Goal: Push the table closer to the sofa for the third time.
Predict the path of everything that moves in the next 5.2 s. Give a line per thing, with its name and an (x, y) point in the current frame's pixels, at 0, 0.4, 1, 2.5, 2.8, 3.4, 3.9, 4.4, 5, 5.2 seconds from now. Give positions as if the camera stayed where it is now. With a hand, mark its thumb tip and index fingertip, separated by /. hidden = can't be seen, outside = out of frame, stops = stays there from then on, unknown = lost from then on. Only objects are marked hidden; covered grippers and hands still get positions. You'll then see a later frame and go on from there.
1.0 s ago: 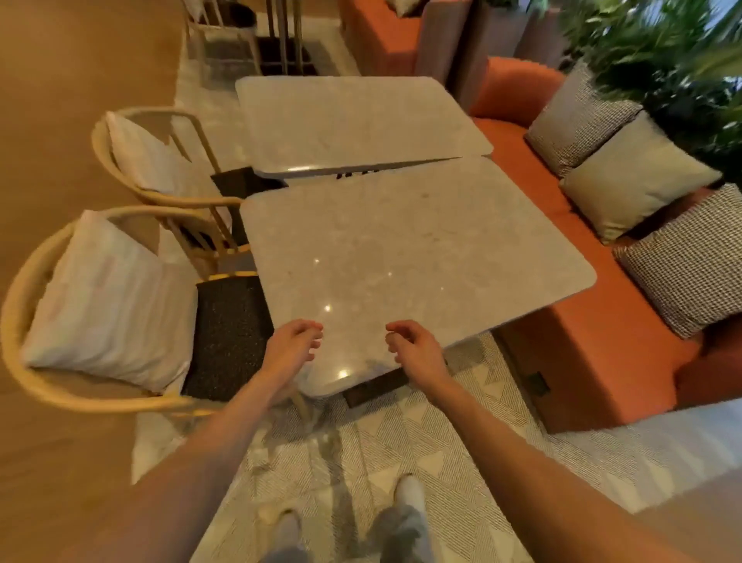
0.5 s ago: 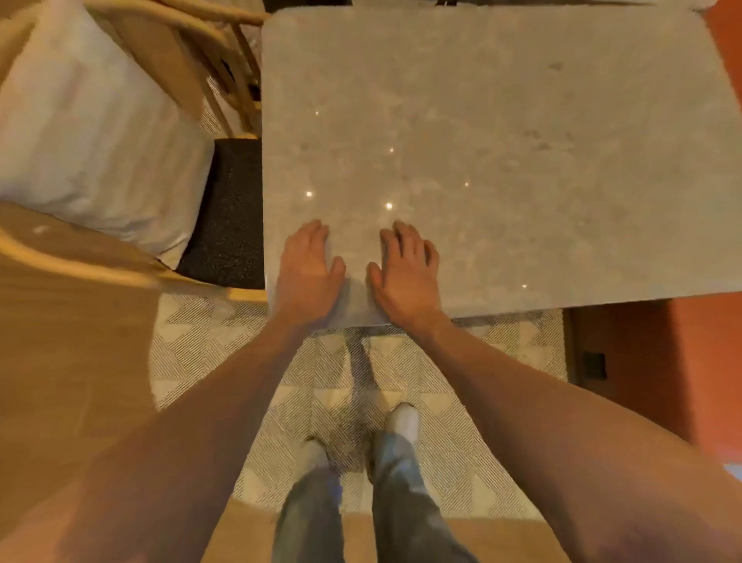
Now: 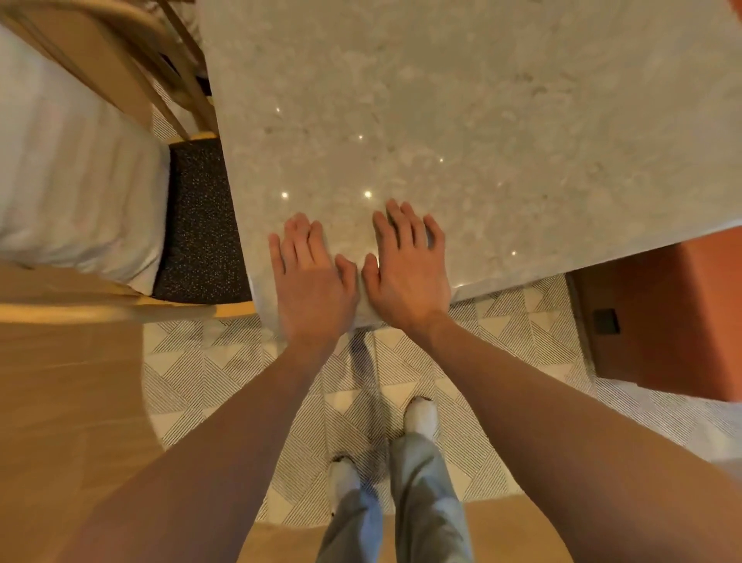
gray marble-top table: (470, 116) (463, 115) (460, 143) (449, 109) (447, 108) (467, 85) (467, 85) (467, 85) (499, 104) (496, 105)
left hand: (338, 254)/(309, 225) (337, 256)/(311, 226) (348, 265)/(318, 238) (315, 209)/(298, 189) (316, 210)/(298, 188) (320, 216)/(317, 210) (671, 96)/(646, 79) outside/(719, 134) outside/(716, 127) outside/(714, 128)
right hand: (370, 252)/(383, 215) (371, 254)/(383, 214) (376, 257)/(382, 224) (345, 208)/(358, 196) (346, 208)/(358, 195) (382, 212)/(387, 210) outside/(730, 96) outside outside outside

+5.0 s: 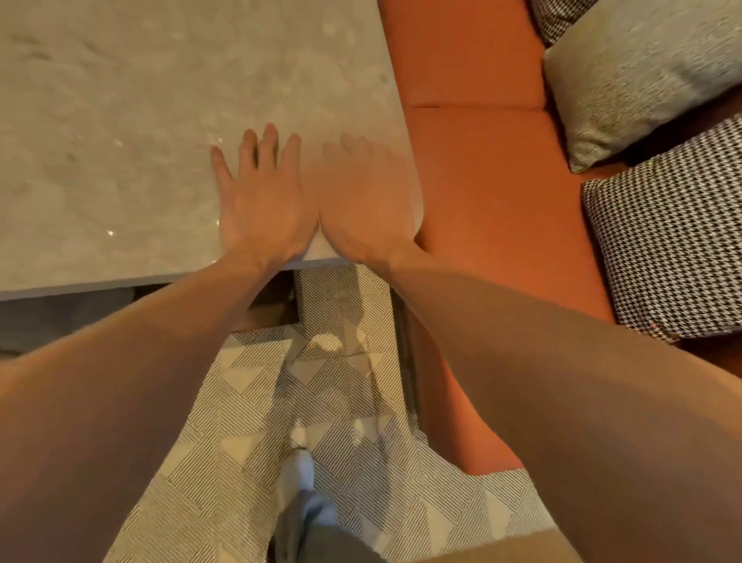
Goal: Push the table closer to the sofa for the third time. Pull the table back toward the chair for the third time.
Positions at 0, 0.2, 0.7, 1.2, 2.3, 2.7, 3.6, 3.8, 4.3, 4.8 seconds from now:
gray marble-top table: (151, 110) (146, 111) (142, 95) (154, 90) (94, 97) (57, 139) (57, 139) (57, 139) (57, 139) (84, 142)
left hand: (304, 173)/(289, 139) (304, 173)/(288, 140) (304, 172)/(289, 143) (304, 162)/(286, 153) (309, 184)/(289, 145) (321, 111)/(286, 107) outside (178, 23)/(180, 36) (343, 98)/(333, 101) (362, 115)/(354, 110)
right hand: (323, 178)/(331, 144) (324, 177)/(332, 144) (326, 180)/(332, 149) (329, 172)/(332, 153) (316, 192)/(335, 144) (324, 133)/(336, 143) outside (207, 29)/(212, 10) (325, 32)/(330, 33) (369, 19)/(367, 32)

